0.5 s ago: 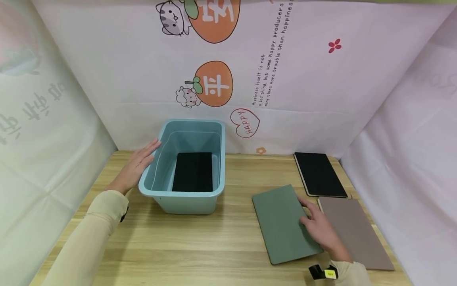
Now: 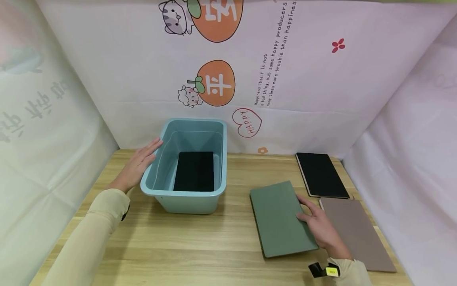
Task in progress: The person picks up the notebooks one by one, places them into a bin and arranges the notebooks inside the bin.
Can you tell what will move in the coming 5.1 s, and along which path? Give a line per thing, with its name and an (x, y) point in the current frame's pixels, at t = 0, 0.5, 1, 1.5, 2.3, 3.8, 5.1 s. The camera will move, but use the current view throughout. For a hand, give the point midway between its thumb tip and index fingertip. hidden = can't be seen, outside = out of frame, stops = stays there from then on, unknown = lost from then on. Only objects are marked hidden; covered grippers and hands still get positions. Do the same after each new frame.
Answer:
green notebook: (282, 218) (279, 204) (276, 191) (274, 183) (267, 165) (248, 144) (220, 135)
right hand: (301, 203) (300, 190) (300, 179) (300, 170) (293, 153) (273, 135) (246, 130)

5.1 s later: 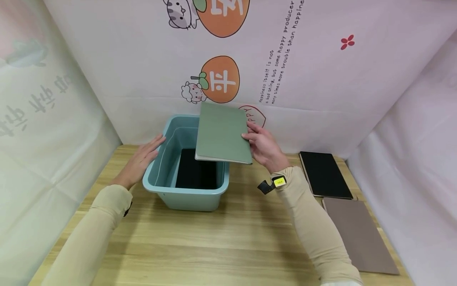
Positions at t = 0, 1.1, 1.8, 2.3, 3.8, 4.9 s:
green notebook: (224, 133) (203, 133) (195, 136) (195, 137) (187, 148) (185, 158)
right hand: (250, 128) (229, 128) (222, 132) (222, 131) (212, 138) (208, 149)

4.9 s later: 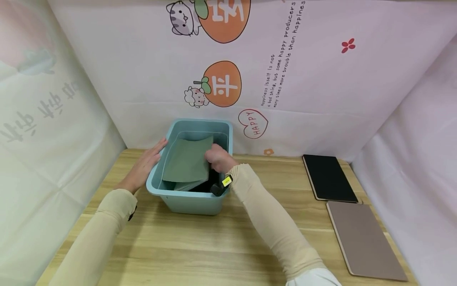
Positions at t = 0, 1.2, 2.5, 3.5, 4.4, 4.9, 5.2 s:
green notebook: (188, 160) (200, 172) stops
right hand: (210, 152) (206, 136) (217, 133) (243, 143) (269, 152) (281, 156) (292, 155)

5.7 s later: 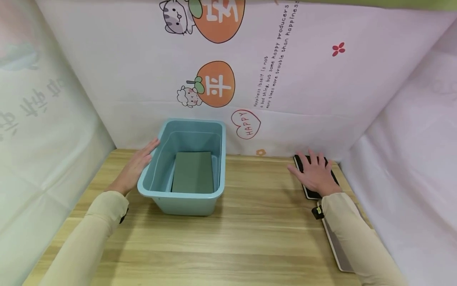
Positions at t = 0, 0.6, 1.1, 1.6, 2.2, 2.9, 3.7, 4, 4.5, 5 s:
right hand: (298, 159) (312, 167) (321, 173) (326, 181) (333, 186) (333, 187) (337, 181) (337, 178) (340, 174) (340, 175)

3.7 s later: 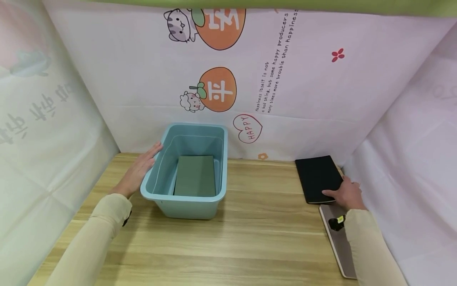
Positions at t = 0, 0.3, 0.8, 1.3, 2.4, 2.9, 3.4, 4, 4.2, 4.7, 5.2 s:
black notebook: (319, 179) (319, 178) (319, 176) (317, 177) (307, 169) (301, 164) (297, 160) (292, 155) (290, 153) (283, 145) (273, 139)
right hand: (339, 185) (339, 181) (342, 178) (342, 178) (330, 172) (326, 166) (324, 162) (318, 157) (316, 155) (310, 147) (300, 141)

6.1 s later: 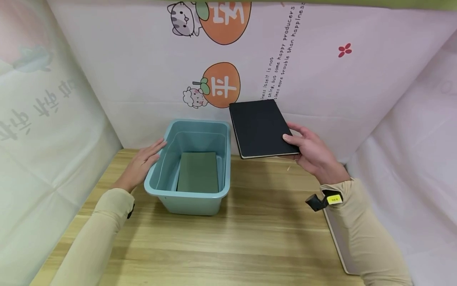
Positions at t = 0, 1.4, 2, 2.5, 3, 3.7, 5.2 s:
black notebook: (262, 129) (233, 125) (224, 125) (215, 129) (208, 130) (202, 130) (192, 138)
right hand: (290, 128) (258, 122) (247, 122) (236, 127) (229, 127) (225, 126) (214, 133)

